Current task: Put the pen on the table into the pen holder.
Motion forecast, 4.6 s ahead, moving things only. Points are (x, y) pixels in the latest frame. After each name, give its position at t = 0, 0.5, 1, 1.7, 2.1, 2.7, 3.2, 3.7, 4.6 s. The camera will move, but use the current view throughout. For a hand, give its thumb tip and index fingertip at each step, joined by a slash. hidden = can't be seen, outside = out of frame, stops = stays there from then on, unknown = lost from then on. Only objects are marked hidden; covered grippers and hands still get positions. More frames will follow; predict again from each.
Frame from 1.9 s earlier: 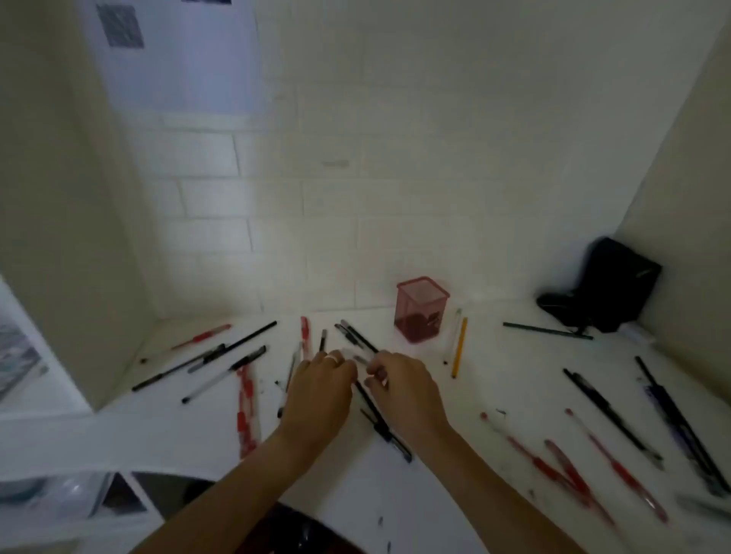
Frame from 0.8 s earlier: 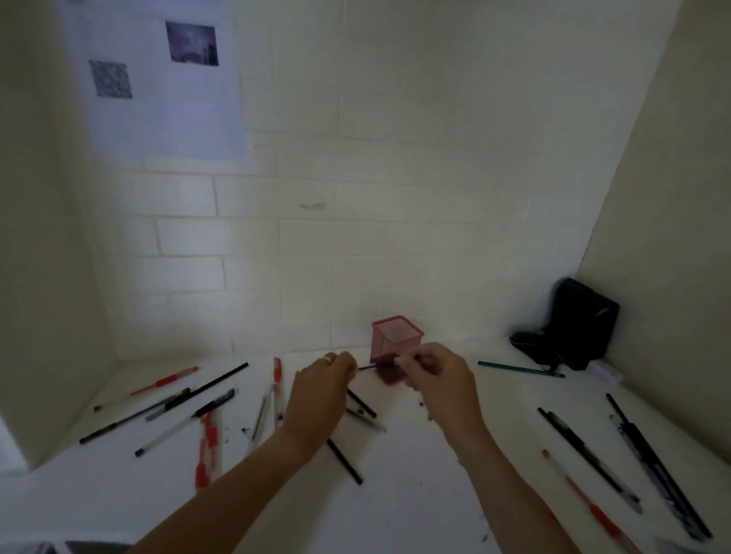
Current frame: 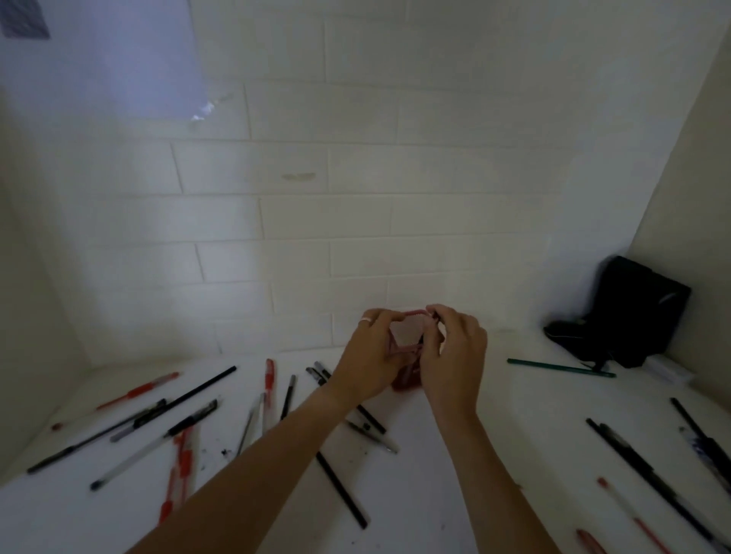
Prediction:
black capped gel pen: (319, 378) (319, 378) (338, 379) (445, 310) (446, 321) (420, 333) stops
black pencil with silver end: (354, 402) (354, 402) (354, 402) (375, 386) (372, 374) (393, 279) (416, 312) (421, 316) (421, 316)
slim clear gray pen: (371, 435) (371, 435) (371, 435) (371, 435) (371, 435) (371, 435) (371, 435) (371, 435) (343, 399)
left hand: (412, 353)/(404, 315) (302, 370)/(330, 357) (310, 370)/(319, 372) (344, 344)/(357, 336) (332, 356)/(341, 359) (387, 247)/(387, 238) (421, 302)/(422, 299) (408, 321)/(419, 317) (294, 388)/(280, 390)
right hand: (434, 322)/(432, 308) (432, 330)/(449, 299) (390, 352)/(450, 302) (433, 299)/(436, 303) (440, 319)/(473, 284) (427, 327)/(435, 295) (414, 339)/(437, 294) (391, 353)/(458, 299) (333, 409)/(353, 403)

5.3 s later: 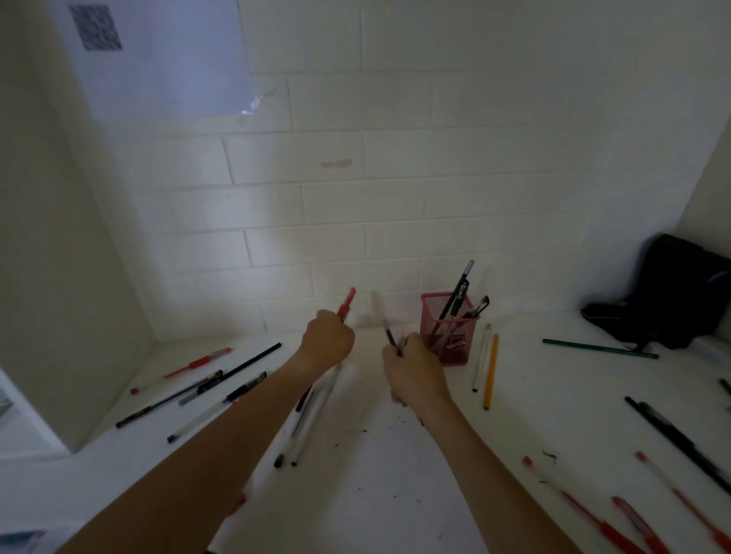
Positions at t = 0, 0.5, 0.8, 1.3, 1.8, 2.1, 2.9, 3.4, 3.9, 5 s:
slim clear gray pen: (378, 366) (376, 363) (424, 339) (531, 285) (541, 280) (522, 272) hidden hidden hidden hidden
black pencil with silver end: (400, 356) (388, 369) (428, 354) (538, 289) (533, 293) (513, 279) hidden hidden hidden hidden
red capped gel pen: (333, 331) (319, 371) (333, 352) (414, 227) (444, 281) (438, 277) (438, 209) (451, 273) (442, 285) (437, 295)
black pencil with silver end: (306, 394) (343, 352) (368, 323) (418, 265) (435, 268) (443, 269) (454, 234) (465, 276) hidden hidden
clear pen with black tip: (298, 428) (298, 428) (332, 384) (436, 243) (470, 283) hidden hidden hidden hidden hidden
pair of red gel pens: (268, 397) (268, 397) (268, 397) (268, 397) (268, 397) (268, 397) (268, 397) (268, 397) (268, 397) (207, 431)
clear pen with black grip: (218, 407) (218, 407) (218, 407) (218, 407) (218, 407) (218, 407) (218, 407) (218, 407) (218, 407) (240, 400)
long black pencil: (232, 374) (232, 374) (232, 374) (232, 374) (232, 374) (232, 374) (232, 374) (232, 374) (232, 374) (244, 363)
left hand: (338, 330)/(331, 326) (338, 403)/(323, 383) (341, 368)/(335, 367) (425, 227)/(422, 241) (452, 295)/(442, 292) (438, 279)/(441, 292) (444, 207)/(457, 215) (457, 278)/(461, 278) (446, 293)/(438, 263) (236, 376)/(235, 374)
right hand: (389, 344)/(395, 351) (375, 380)/(380, 382) (400, 324)/(393, 341) (545, 248)/(521, 268) (541, 266)/(531, 272) (510, 266)/(505, 269) (464, 292)/(465, 304) (467, 297)/(472, 285) (476, 297)/(480, 278) (251, 448)/(261, 435)

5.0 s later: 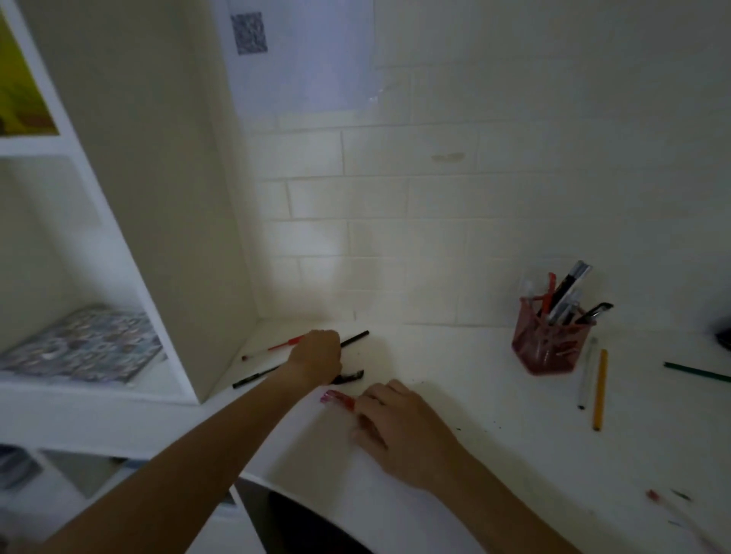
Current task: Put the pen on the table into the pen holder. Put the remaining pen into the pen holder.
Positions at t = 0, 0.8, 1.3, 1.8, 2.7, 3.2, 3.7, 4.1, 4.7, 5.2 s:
red mesh pen holder: (551, 339) (551, 339) (551, 339) (551, 339) (557, 353) (553, 350) (542, 348) (538, 347) (539, 348) (537, 342)
pair of red gel pens: (346, 403) (428, 369) (565, 322) (686, 280) (614, 295) (604, 295) hidden hidden hidden hidden
clear pen with black grip: (337, 380) (346, 341) (413, 315) (554, 243) (567, 299) (579, 288) hidden hidden hidden hidden
long black pencil: (339, 346) (346, 333) (412, 308) (554, 247) (570, 298) hidden hidden hidden hidden hidden
left hand: (331, 357)/(329, 356) (352, 335)/(346, 325) (429, 294)/(422, 295) (545, 240)/(546, 236) (593, 339)/(564, 273) (606, 298)/(571, 259) (577, 303)/(572, 291) (568, 285)/(553, 263) (576, 288)/(536, 258) (375, 316)/(377, 298)
right hand: (352, 427)/(358, 416) (428, 413)/(434, 389) (550, 275)/(539, 310) (662, 260)/(644, 270) (601, 288)/(598, 293) (604, 288)/(606, 275) (562, 331)/(567, 302) (534, 337)/(557, 311) (529, 339)/(557, 313) (523, 289)/(556, 263)

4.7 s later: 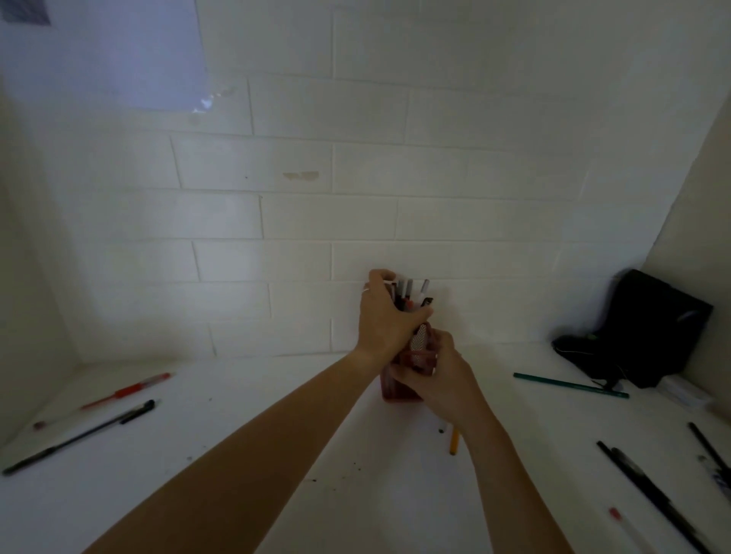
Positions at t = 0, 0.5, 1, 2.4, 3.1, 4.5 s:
red capped gel pen: (104, 400) (104, 400) (146, 393) (455, 385) (473, 394) (476, 489)
black capped gel pen: (81, 436) (81, 436) (152, 405) (447, 435) (478, 426) (470, 526)
yellow pencil: (455, 439) hidden hidden (482, 443) (495, 420) (491, 542)
slim white pen: (442, 427) (442, 427) (442, 427) hidden (501, 409) (520, 533)
red capped gel pen: (518, 540) (518, 540) (518, 540) (518, 540) (518, 540) (570, 476)
left hand: (433, 309)/(398, 280) (228, 353)/(233, 331) (158, 389)/(141, 393) (460, 385)/(449, 386) (492, 385)/(491, 392) (532, 470)/(512, 490)
right hand: (390, 366)/(419, 335) (374, 316)/(405, 287) (289, 413)/(285, 403) (475, 416)/(486, 418) (488, 407)/(493, 415) (541, 464)/(553, 478)

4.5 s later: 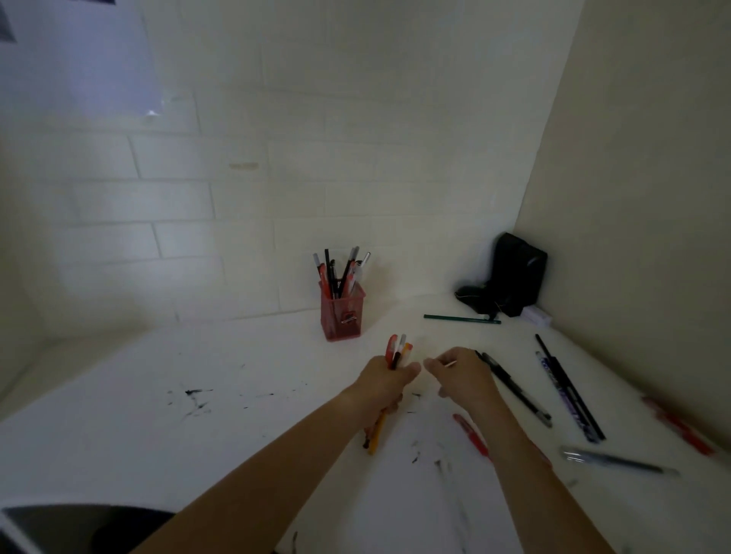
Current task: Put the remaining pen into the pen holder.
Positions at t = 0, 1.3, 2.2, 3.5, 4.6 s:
red capped gel pen: (383, 377) (361, 281) (348, 261) hidden hidden
black capped gel pen: (380, 402) (359, 299) hidden hidden hidden
yellow pencil: (388, 400) (371, 301) hidden (331, 281) (331, 281)
slim white pen: (391, 371) (369, 277) hidden hidden hidden
red capped gel pen: (445, 366) (358, 315) hidden hidden hidden
red capped gel pen: (477, 442) (477, 442) (477, 442) (494, 469) (466, 386)
black pen and pencil bunch: (514, 387) (514, 387) (514, 387) (514, 387) (487, 362)
left hand: (419, 361)/(407, 376) (388, 274)/(389, 285) (358, 263)/(353, 258) (423, 367)/(433, 359) (468, 362)/(474, 379)
right hand: (427, 360)/(436, 369) (394, 277)/(392, 286) (350, 297)/(349, 299) (449, 418)/(469, 413) (472, 370)/(493, 368)

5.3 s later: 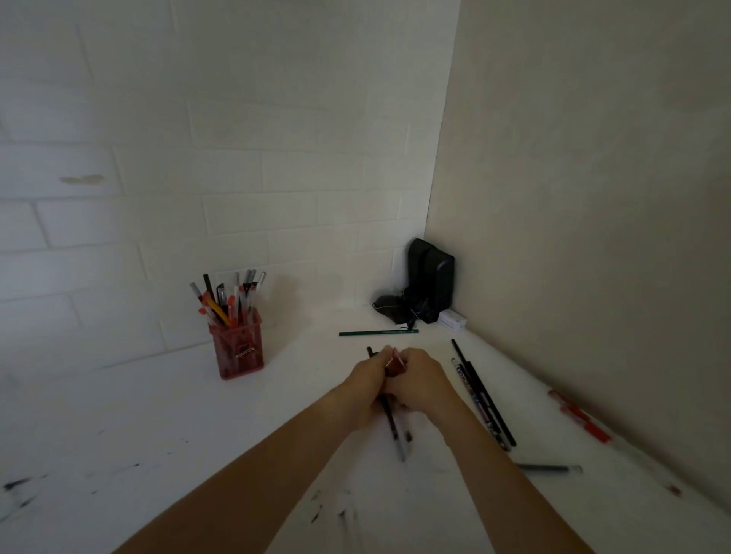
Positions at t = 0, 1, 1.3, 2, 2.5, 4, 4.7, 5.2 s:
red mesh pen holder: (238, 346) (238, 346) (238, 346) (238, 346) (238, 346) (238, 346) (220, 356) (221, 353)
red capped gel pen: (400, 388) (346, 383) (259, 290) (236, 273) (239, 281) hidden hidden hidden
black pen and pencil bunch: (387, 404) (338, 389) (252, 298) (221, 274) (221, 280) hidden hidden hidden
bunch of dark pens and pencils: (482, 397) (480, 392) (471, 389) (414, 388) (407, 394) (273, 254) (226, 280) (245, 300)
left hand: (390, 350)/(404, 367) (361, 348)/(354, 358) (263, 256)/(267, 269) (246, 239)/(238, 260) (256, 271)/(249, 282) (200, 273)/(186, 264) (246, 266)/(225, 240) (227, 256)/(237, 247)
right hand: (383, 380)/(390, 379) (469, 383)/(482, 382) (467, 385)/(476, 383) (398, 383)/(417, 379) (390, 381)/(401, 382) (264, 249)/(254, 248) (208, 304)/(250, 267) (230, 305)/(255, 268)

